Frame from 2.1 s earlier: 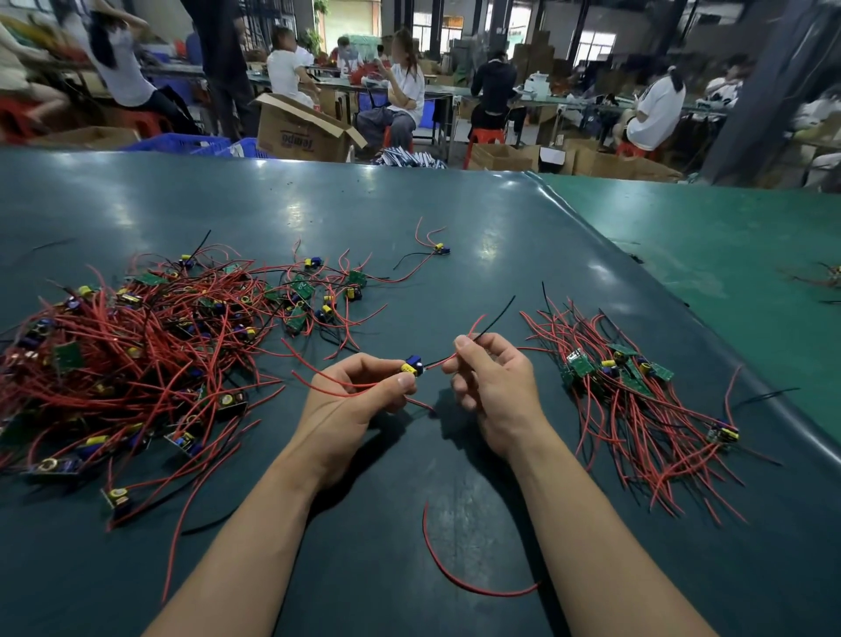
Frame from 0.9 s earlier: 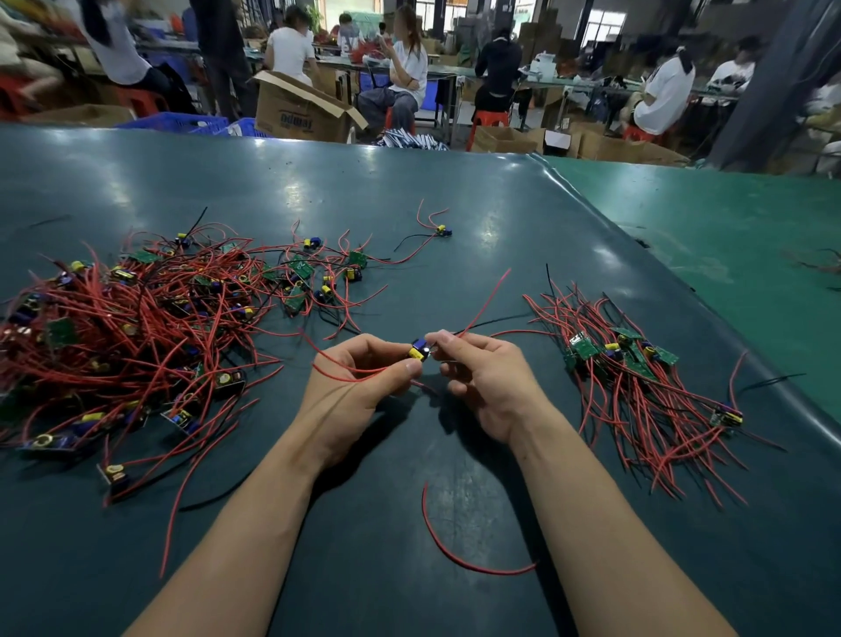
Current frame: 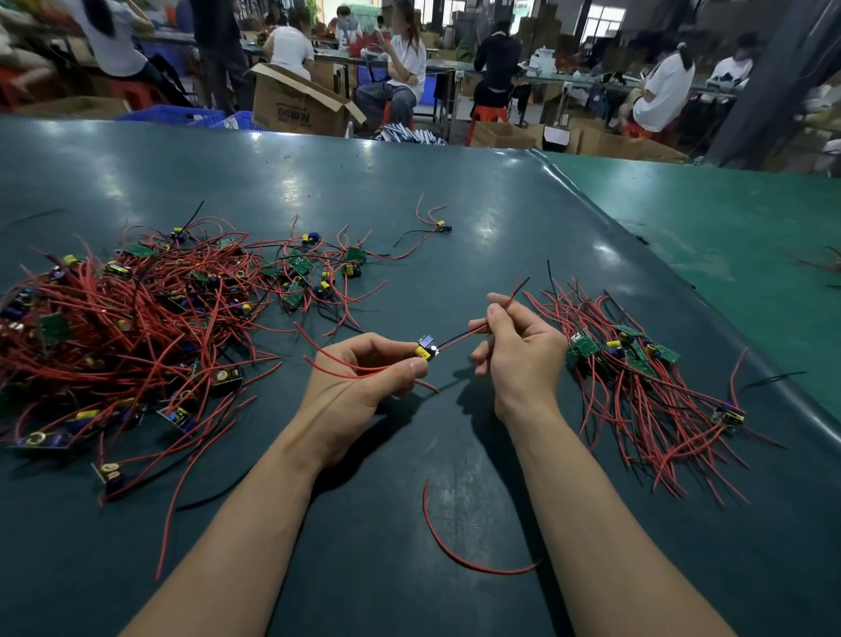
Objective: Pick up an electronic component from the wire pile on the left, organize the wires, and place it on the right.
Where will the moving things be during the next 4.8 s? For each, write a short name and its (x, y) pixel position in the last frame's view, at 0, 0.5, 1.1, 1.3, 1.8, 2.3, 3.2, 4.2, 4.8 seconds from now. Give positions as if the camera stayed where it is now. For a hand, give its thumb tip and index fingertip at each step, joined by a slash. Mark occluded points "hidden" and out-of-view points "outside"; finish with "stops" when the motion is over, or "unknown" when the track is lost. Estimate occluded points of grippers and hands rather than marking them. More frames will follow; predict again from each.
small circuit board with red and black wires: (427, 348) (425, 349) (432, 352) (414, 340) (428, 350) (359, 315) (419, 365) (417, 369) (409, 345)
left hand: (423, 367)/(421, 355) (423, 370)/(421, 357) (427, 373)/(425, 362) (415, 360)/(410, 349) (421, 368)/(419, 355) (359, 319)/(348, 308) (432, 374)/(432, 380) (421, 379)/(433, 387) (420, 348)/(435, 347)
right hand: (492, 308)/(485, 300) (510, 310)/(510, 300) (526, 308)/(517, 293) (497, 298)/(507, 298) (502, 309)/(491, 313) (469, 325)/(464, 343) (449, 330)/(438, 333) (500, 302)/(505, 311) (445, 304)/(427, 348)

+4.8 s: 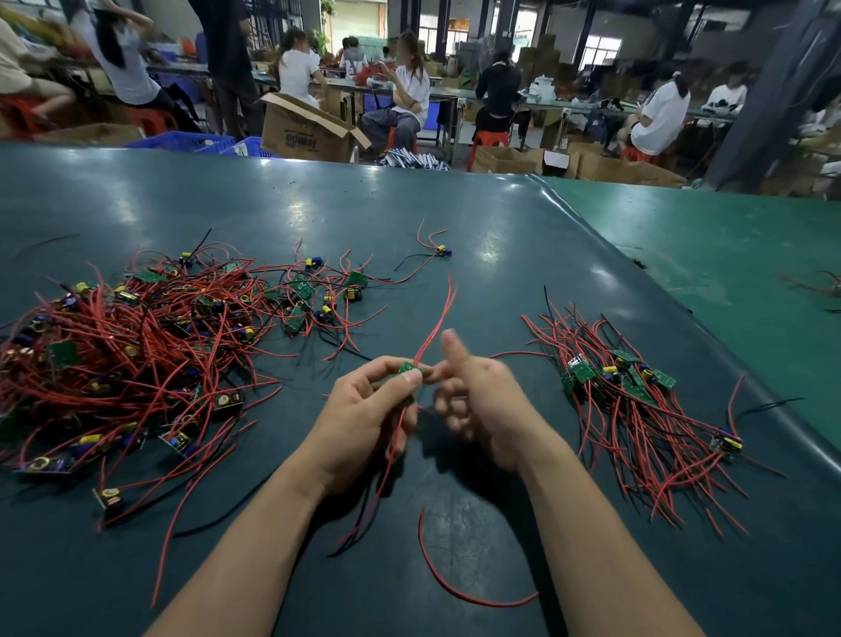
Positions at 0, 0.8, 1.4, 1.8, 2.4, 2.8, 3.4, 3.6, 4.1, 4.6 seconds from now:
small circuit board with red and black wires: (407, 370) (450, 354) hidden hidden hidden hidden hidden hidden hidden hidden
small circuit board with red and black wires: hidden hidden hidden hidden hidden hidden (414, 292) (463, 309) (449, 392) (403, 350)
left hand: (418, 374)/(433, 373) (417, 384)/(434, 356) (365, 360)/(376, 341) (373, 369)/(377, 377) (142, 344)/(142, 330) (197, 327)/(180, 318) (394, 217)/(390, 207) (382, 278)/(387, 286) (448, 378)/(438, 354) (402, 362)/(392, 358)
right hand: (443, 331)/(425, 374) (435, 360)/(445, 371) (567, 341)/(554, 350) (501, 338)/(489, 353) (465, 342)/(453, 362) (463, 343)/(452, 363) (434, 333)/(390, 367) (476, 319)/(437, 330) (445, 344)/(450, 350) (424, 359)/(420, 353)

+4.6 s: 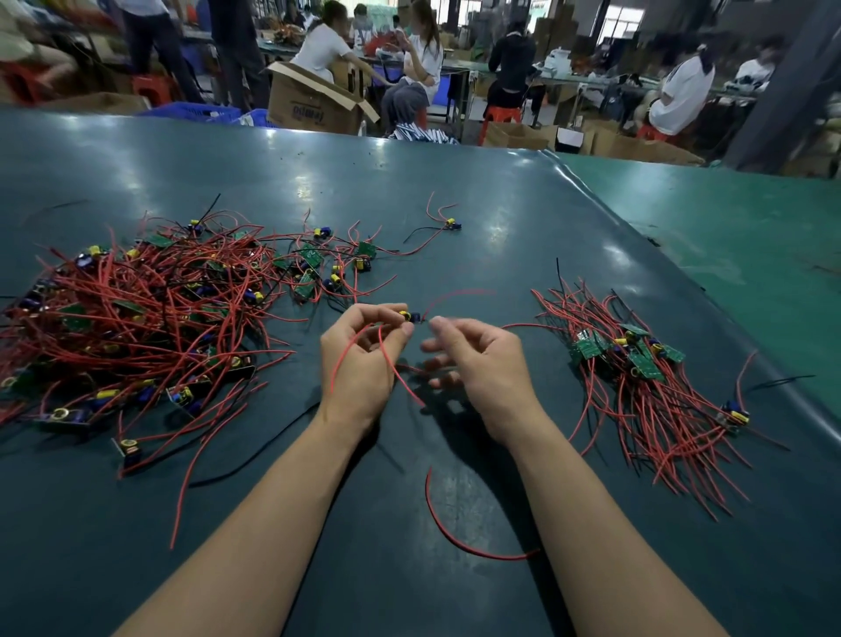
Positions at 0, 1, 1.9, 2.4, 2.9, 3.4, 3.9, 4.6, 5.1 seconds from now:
small circuit board with red and black wires: (411, 317) (431, 324) (430, 331) (437, 344) (433, 343) (439, 344) (428, 324) (433, 339) (436, 319)
left hand: (410, 328)/(400, 324) (426, 336)/(418, 320) (435, 342)/(425, 324) (435, 342)/(435, 344) (435, 343)/(434, 341) (438, 346)/(440, 344) (430, 330)/(427, 319) (431, 347)/(431, 335) (444, 349)/(432, 309)
right hand: (432, 325)/(428, 321) (448, 311)/(440, 309) (458, 315)/(461, 303) (477, 306)/(489, 315) (495, 304)/(500, 302) (525, 299)/(524, 291) (474, 293)/(459, 313) (536, 295)/(516, 305) (438, 315)/(430, 331)

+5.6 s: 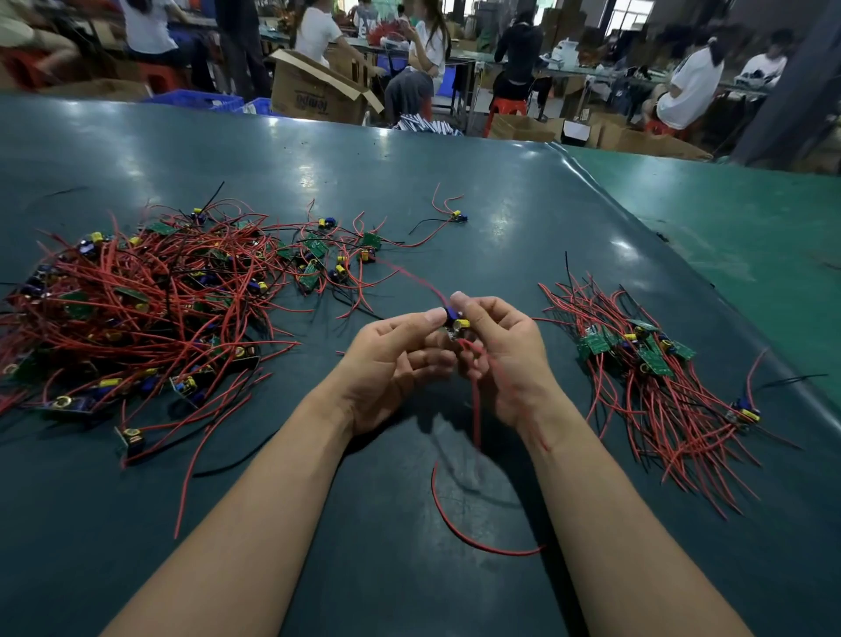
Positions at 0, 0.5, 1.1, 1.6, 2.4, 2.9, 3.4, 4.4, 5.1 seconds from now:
small circuit board with red and black wires: (455, 320) (422, 295) (442, 316) (441, 321) (445, 334) (438, 320) (443, 321) (440, 309) (617, 354)
left hand: (444, 317)/(457, 326) (428, 314)/(421, 285) (443, 329)/(437, 312) (443, 329)/(438, 315) (443, 333)/(447, 331) (437, 328)/(432, 321) (443, 328)/(440, 321) (429, 308)/(446, 309) (353, 267)/(370, 300)
right hand: (448, 299)/(459, 317) (434, 307)/(428, 302) (461, 299)/(460, 298) (455, 304)/(449, 303) (457, 318)/(432, 312) (485, 293)/(469, 298) (532, 292)/(511, 294) (435, 315)/(433, 330) (543, 308)/(531, 320)

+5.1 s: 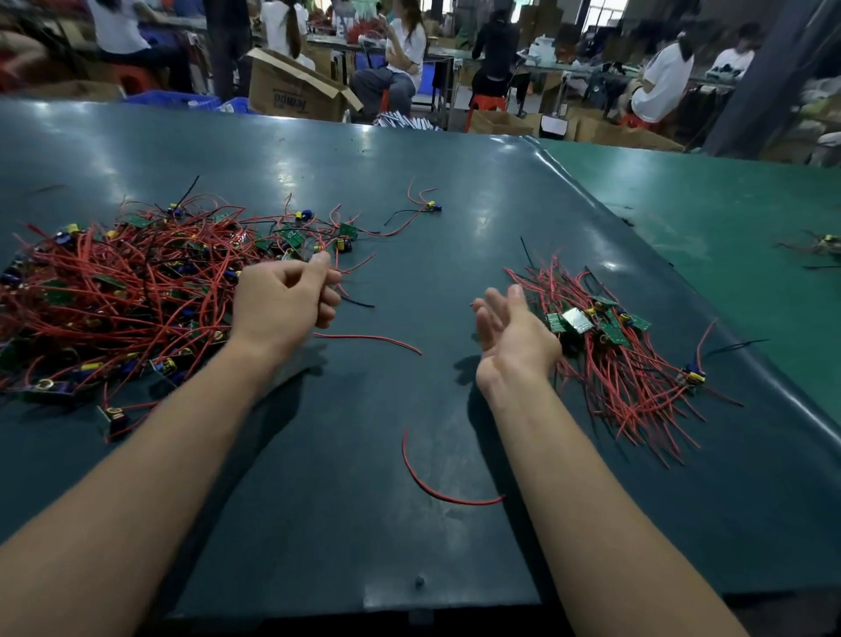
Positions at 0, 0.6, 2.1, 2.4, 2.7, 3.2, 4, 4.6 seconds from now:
left hand: (324, 250)/(341, 282) (190, 300)/(177, 285) (198, 289)/(185, 274) (193, 294)/(191, 285) (192, 289)/(189, 280) (204, 206)/(184, 207) (403, 302)/(383, 286) (397, 300)/(385, 298)
right hand: (507, 285)/(496, 297) (437, 278)/(436, 292) (420, 290)/(414, 309) (418, 295)/(412, 313) (418, 297)/(411, 313) (414, 298)/(410, 318) (422, 285)/(413, 285) (423, 294)/(413, 289)

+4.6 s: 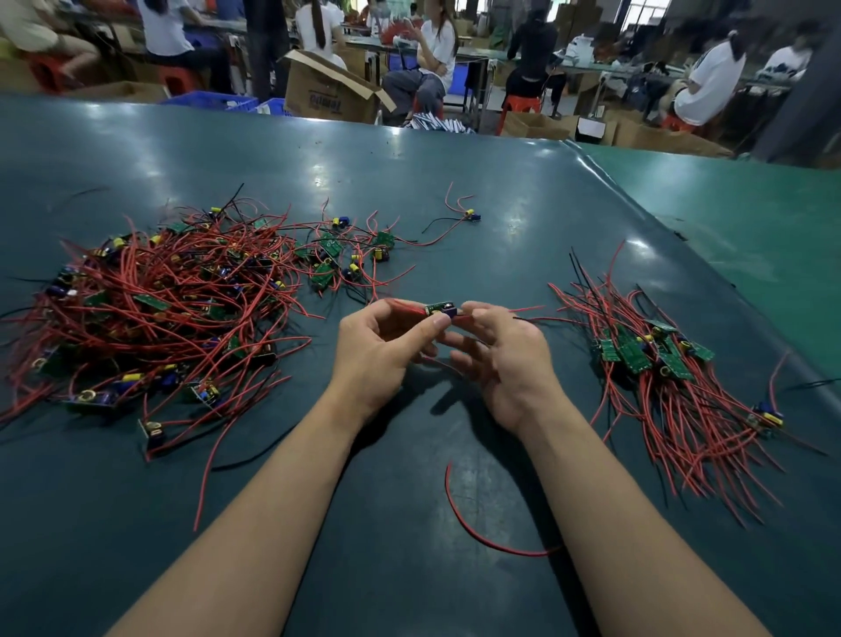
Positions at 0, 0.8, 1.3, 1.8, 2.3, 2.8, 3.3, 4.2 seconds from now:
small circuit board with red and black wires: (442, 310) (439, 315) (439, 314) (447, 320) (452, 323) (426, 301) (447, 315) (430, 301)
left hand: (443, 320)/(430, 318) (431, 315)/(426, 321) (433, 315)/(427, 325) (443, 322)/(434, 330) (445, 326)/(438, 334) (421, 303)/(420, 317) (443, 322)/(436, 327) (427, 303)/(421, 278)
right hand: (470, 314)/(460, 309) (463, 307)/(443, 314) (481, 300)/(459, 307) (521, 309)/(515, 287) (548, 300)/(548, 281) (592, 309)/(596, 294) (474, 297)/(462, 309) (438, 315)/(435, 291)

